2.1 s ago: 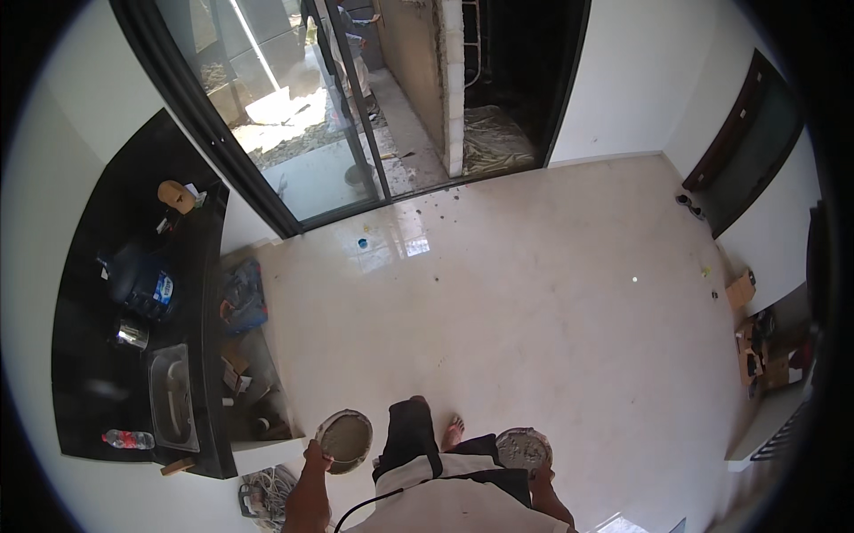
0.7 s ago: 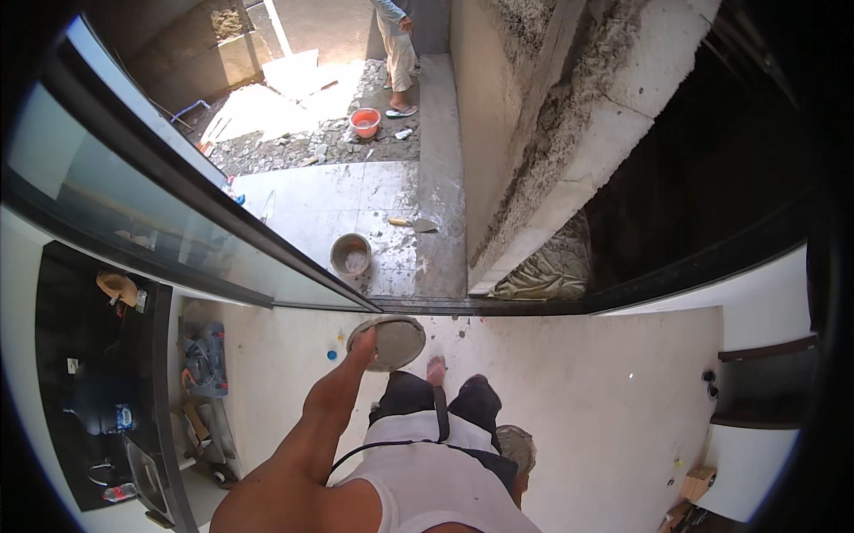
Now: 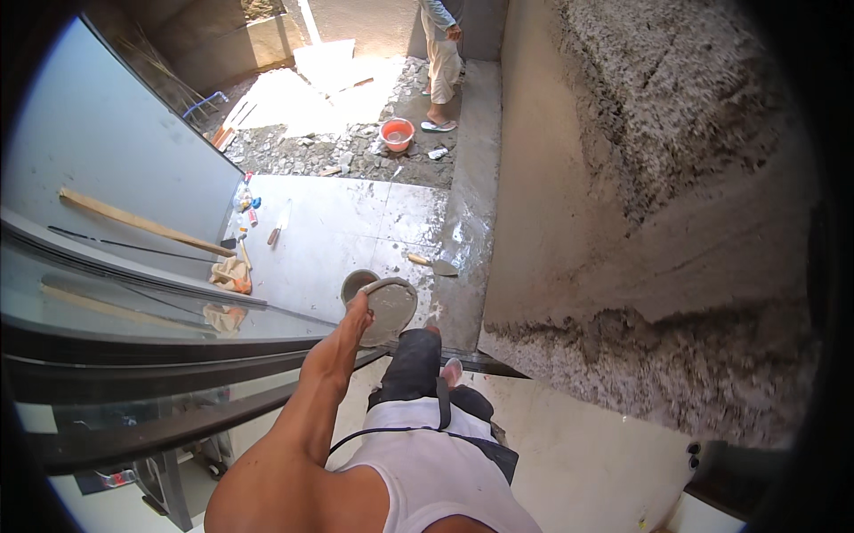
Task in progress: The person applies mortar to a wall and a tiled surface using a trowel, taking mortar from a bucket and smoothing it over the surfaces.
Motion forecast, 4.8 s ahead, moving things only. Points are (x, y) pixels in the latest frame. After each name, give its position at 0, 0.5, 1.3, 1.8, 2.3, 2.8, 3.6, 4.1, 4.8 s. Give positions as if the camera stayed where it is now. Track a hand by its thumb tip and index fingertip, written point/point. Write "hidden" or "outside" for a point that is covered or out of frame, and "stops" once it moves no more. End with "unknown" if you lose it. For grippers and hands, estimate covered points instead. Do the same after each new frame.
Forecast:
cement-coated red bucket: (387, 312) (352, 255) (328, 170) (353, 135) (392, 138) (411, 162) (458, 219) (477, 206) (478, 184)
cement-coated red bucket: (498, 434) (479, 374) (446, 276) (416, 257) (398, 232) (405, 223) stops
left hand: (362, 291)/(365, 296) (330, 245)/(333, 249) (308, 155)/(306, 157) (334, 125)/(336, 124) (378, 116)/(369, 115) (388, 143)/(386, 138) (470, 208)/(471, 199) (492, 185)/(488, 189) (489, 159)/(487, 162)
right hand: (501, 427)/(497, 430) (480, 372)/(476, 376) (452, 281)/(448, 284) (413, 257)/(409, 262) (396, 226)/(395, 228) (406, 212)/(403, 217) (442, 238)/(451, 230) (472, 205)/(463, 223) (473, 177)/(468, 194)

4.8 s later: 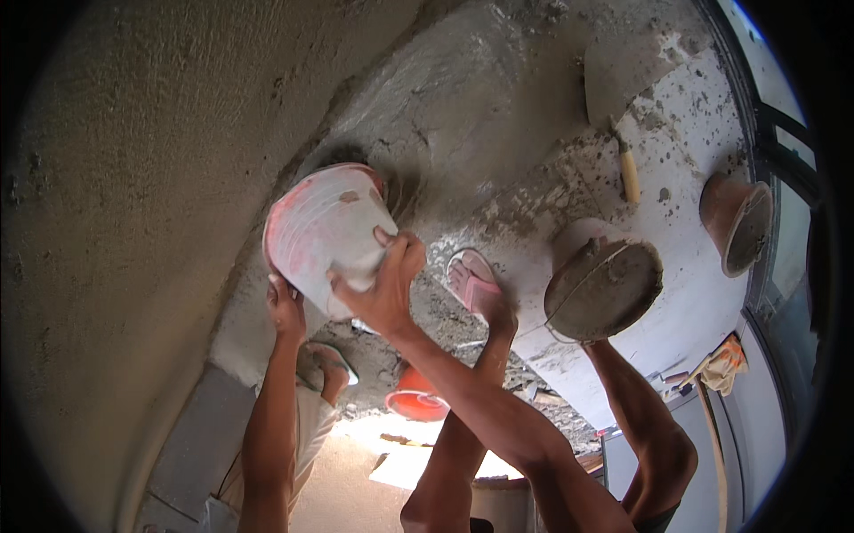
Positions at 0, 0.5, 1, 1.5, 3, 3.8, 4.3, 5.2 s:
cement-coated red bucket: (330, 237) (310, 266) (464, 117) (514, 59) (724, 364) (642, 372) (555, 398) (562, 449)
wooden-handled trowel: (614, 123) (614, 123) (614, 123) (614, 123) (614, 123) (614, 123) (618, 95) (634, 402)
left hand: (267, 279)/(280, 266) (259, 297)/(268, 285) (341, 198)/(359, 181) (410, 96)/(401, 106) (722, 429)/(715, 435) (586, 465)/(579, 459) (514, 498)/(513, 478) (468, 489)/(473, 459)
right hand: (328, 286)/(380, 242) (325, 296)/(367, 253) (537, 154)/(594, 111) (589, 67)/(613, 74) (727, 384)/(718, 388) (704, 295)/(682, 295) (622, 143)/(622, 130) (712, 357)/(678, 337)

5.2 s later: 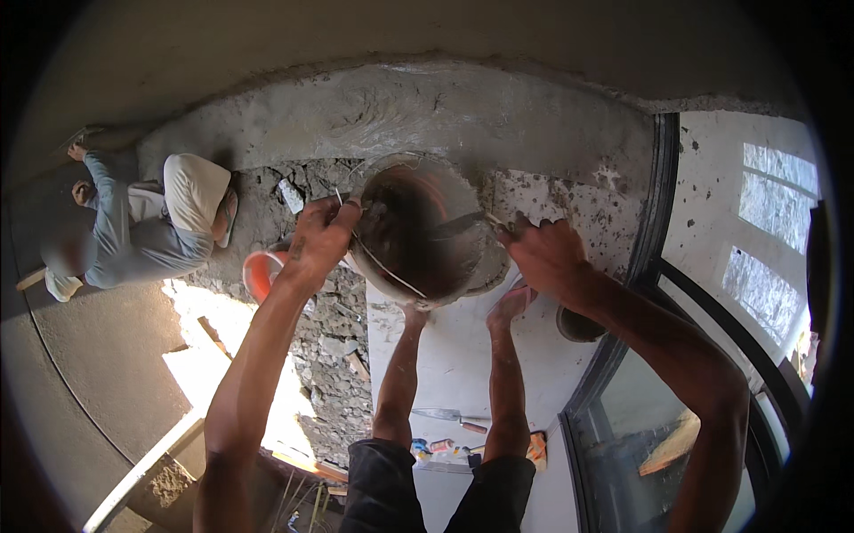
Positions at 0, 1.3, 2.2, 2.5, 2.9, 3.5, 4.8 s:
cement-coated red bucket: (416, 229) (404, 274) (407, 256) (410, 262) (413, 260) (411, 261) (354, 215)
wooden-handled trowel: (470, 224) (408, 280) (436, 286) (437, 283) (447, 237) (445, 228) (372, 236)
left hand: (357, 202)/(359, 212) (334, 255)/(345, 256) (336, 249)/(346, 248) (340, 253)/(351, 247) (349, 254)/(359, 253) (366, 253)/(366, 233) (281, 237)/(290, 236)
right hand: (526, 263)/(506, 230) (460, 312)/(450, 281) (480, 322)/(463, 292) (485, 319)/(467, 289) (486, 284)/(476, 255) (487, 271)/(483, 240) (429, 282)/(424, 270)

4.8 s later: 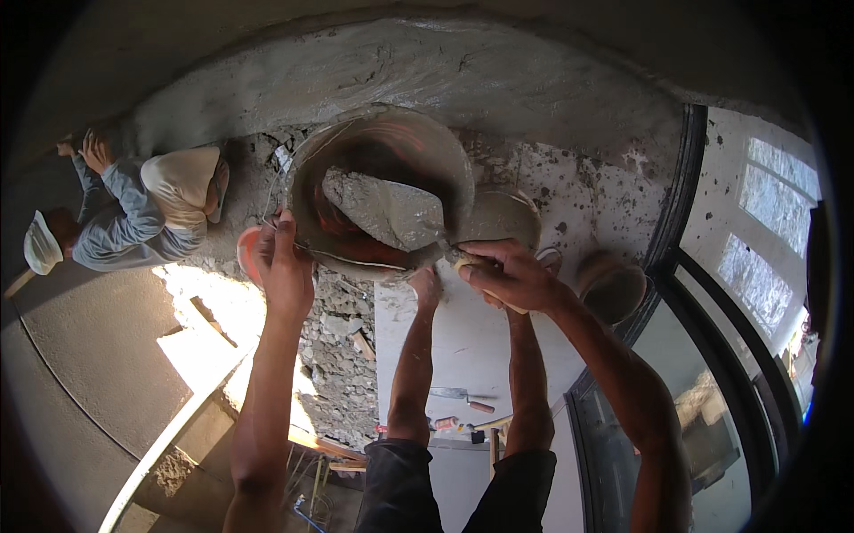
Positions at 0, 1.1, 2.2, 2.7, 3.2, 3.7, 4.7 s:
cement-coated red bucket: (378, 191) (397, 201) (430, 210) (430, 214) (428, 224) (398, 198) (393, 192)
wooden-handled trowel: (411, 223) (451, 163) (456, 237) (478, 183) (448, 248) (418, 234) (441, 172)
left hand: (286, 219)/(297, 217) (340, 208)/(336, 188) (366, 218)/(369, 203) (378, 224)/(377, 207) (351, 233)/(358, 241) (307, 237)/(316, 233) (322, 215)/(331, 203)
right hand: (468, 274)/(459, 257) (489, 211)/(481, 187) (502, 275)/(489, 249) (514, 237)/(510, 225) (486, 274)/(481, 250) (462, 284)/(462, 287) (475, 223)/(464, 193)

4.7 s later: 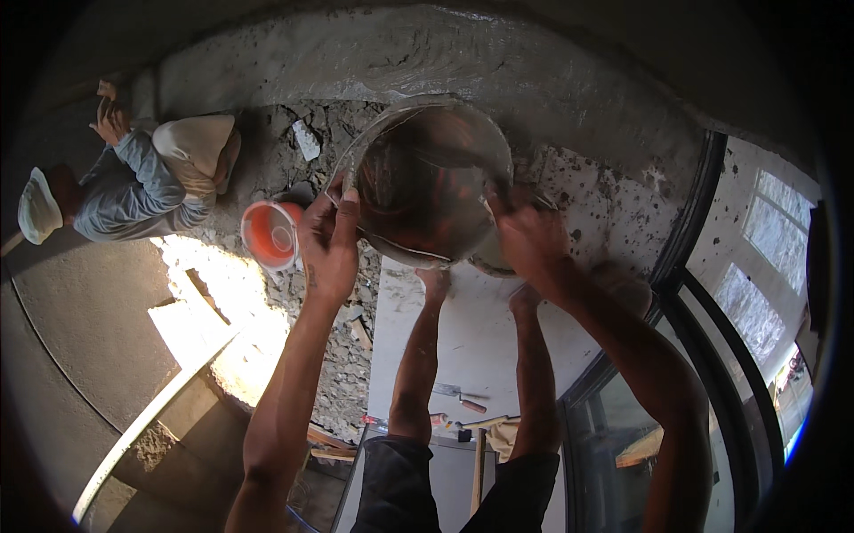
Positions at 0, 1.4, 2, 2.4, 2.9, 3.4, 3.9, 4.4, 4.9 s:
cement-coated red bucket: (426, 181) (459, 211) (477, 218) (464, 214) (430, 193) (340, 215) (508, 263) (545, 343) (550, 326)
cement-coated red bucket: (495, 253) (495, 253) (495, 253) (495, 253) (495, 253) (495, 253) (495, 253) (495, 253) (549, 250)
wooden-handled trowel: (474, 167) (490, 230) (503, 236) (480, 244) (442, 225) (527, 100) (636, 337) (529, 363) (524, 325)
left hand: (349, 196)/(358, 185) (398, 223)/(397, 197) (432, 231)/(427, 207) (400, 225)/(395, 243) (329, 231)/(338, 216) (285, 246)/(293, 238) (422, 278)/(429, 249) (532, 326)/(531, 319) (543, 262)/(546, 250)
right hand: (502, 222)/(494, 191) (522, 273)/(517, 245) (535, 281)/(538, 265) (510, 277)/(511, 259) (492, 289)/(486, 285) (526, 112)/(534, 92) (590, 388)/(599, 374) (519, 383)/(515, 382) (510, 359)/(513, 358)

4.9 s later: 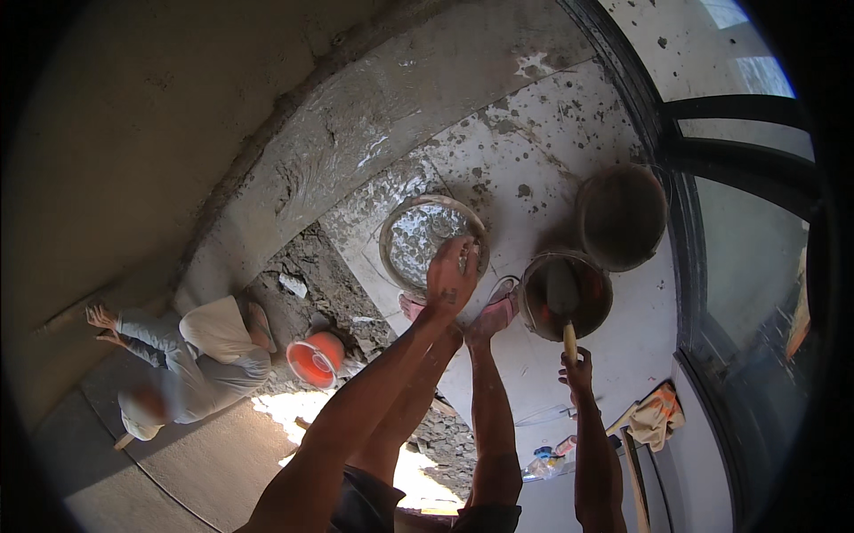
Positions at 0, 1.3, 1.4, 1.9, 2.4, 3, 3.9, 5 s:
cement-coated red bucket: (430, 244) (433, 219) (404, 115) (401, 22) (390, 46) (362, 95) (324, 120) (398, 248)
wooden-handled trowel: (566, 306) (568, 299) (568, 299) (568, 299) (568, 299) (568, 299) (564, 282) (519, 197)
left hand: (471, 250)/(466, 237) (208, 263)/(169, 293) (240, 140)/(197, 177) (367, 49)/(347, 63) (349, 70)/(329, 81) (310, 104)/(298, 109) (274, 169)/(259, 169) (385, 312)/(381, 313)
right hand: (564, 352)/(574, 347) (513, 191)/(459, 186) (515, 172)/(468, 157) (491, 80)/(464, 91) (455, 83)/(445, 98) (401, 106)/(409, 132) (563, 306)/(593, 299) (517, 257)/(526, 252)

